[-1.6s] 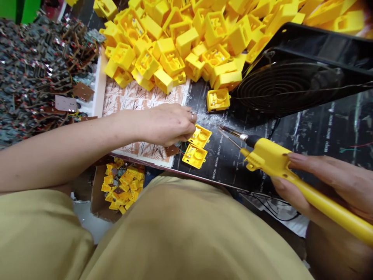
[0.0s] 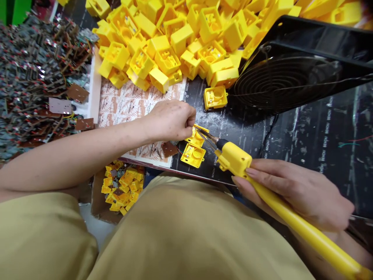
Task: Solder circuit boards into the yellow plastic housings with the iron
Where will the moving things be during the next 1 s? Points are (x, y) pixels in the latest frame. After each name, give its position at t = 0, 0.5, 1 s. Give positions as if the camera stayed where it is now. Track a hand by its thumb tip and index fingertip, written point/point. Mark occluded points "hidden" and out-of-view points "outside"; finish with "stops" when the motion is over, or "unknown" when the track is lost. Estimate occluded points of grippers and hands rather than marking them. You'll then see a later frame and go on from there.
yellow soldering iron: (259, 185) (269, 186) (262, 185)
right hand: (241, 177)/(241, 176) (254, 179)/(258, 183) (248, 177)/(249, 163)

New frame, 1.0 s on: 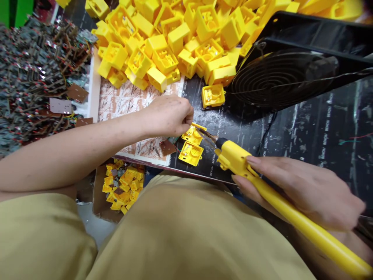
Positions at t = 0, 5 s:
left hand: (183, 124)/(182, 126) (171, 112)/(171, 112)

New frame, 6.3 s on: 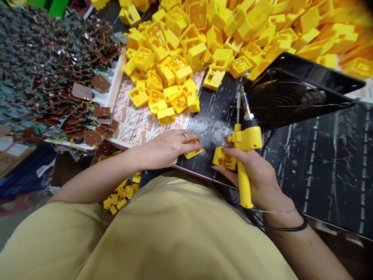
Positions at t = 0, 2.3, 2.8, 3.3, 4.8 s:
yellow soldering iron: (244, 148) hidden (237, 140) (235, 143) hidden
yellow plastic housing: (224, 159) hidden (214, 148) (214, 147) hidden
yellow plastic housing: (192, 149) (181, 149) stops
bunch of circuit boards: hidden (90, 94) (98, 42) (143, 89) (143, 89)
left hand: (182, 150)/(201, 148) (102, 105)/(103, 97) (114, 57)/(111, 35) (98, 155)/(117, 148) (61, 157)/(70, 157)

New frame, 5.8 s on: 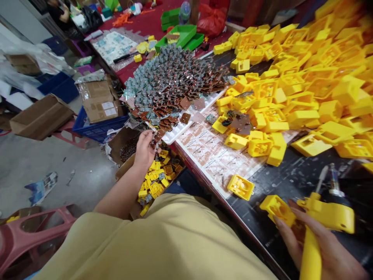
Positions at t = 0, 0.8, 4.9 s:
yellow plastic housing: (277, 210) (278, 209) (288, 213)
small bunch of brown circuit boards: (156, 140) (217, 125) (217, 125)
left hand: (156, 131)/(153, 132) (193, 117)/(199, 110) (241, 176)/(238, 178)

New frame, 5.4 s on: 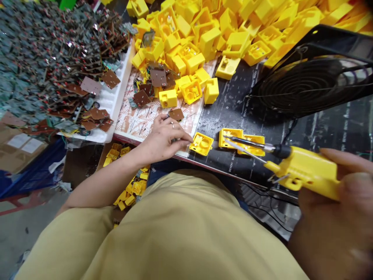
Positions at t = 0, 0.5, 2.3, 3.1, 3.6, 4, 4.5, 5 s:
yellow soldering iron: hidden (273, 191) (261, 203) (280, 187) (281, 179) (283, 183) (269, 188) hidden
left hand: (187, 141)/(189, 144) (189, 140)/(187, 144) (195, 142)/(187, 142) (183, 122)/(181, 122) (177, 133)/(180, 134) (189, 135)/(191, 135) (192, 134)/(191, 137) (194, 135)/(190, 137)

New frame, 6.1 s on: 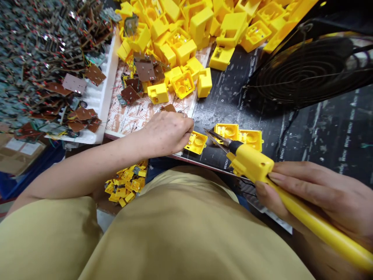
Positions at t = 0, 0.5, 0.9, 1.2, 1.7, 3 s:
yellow soldering iron: hidden hidden hidden (273, 119) (245, 112) (308, 167)
yellow plastic housing: (226, 132) (226, 132) (226, 132) (226, 132) (209, 132) (210, 132)
yellow plastic housing: (196, 142) (196, 142) (195, 142) (194, 151) (178, 152) (178, 152)
green circuit board with wires: hidden hidden (180, 142) (174, 141) (162, 141) (162, 141)
left hand: (186, 131)/(183, 133) (186, 133)/(184, 130) (194, 147)/(196, 129) (188, 159)/(196, 143) (183, 111)/(179, 112) (195, 129)/(195, 134)

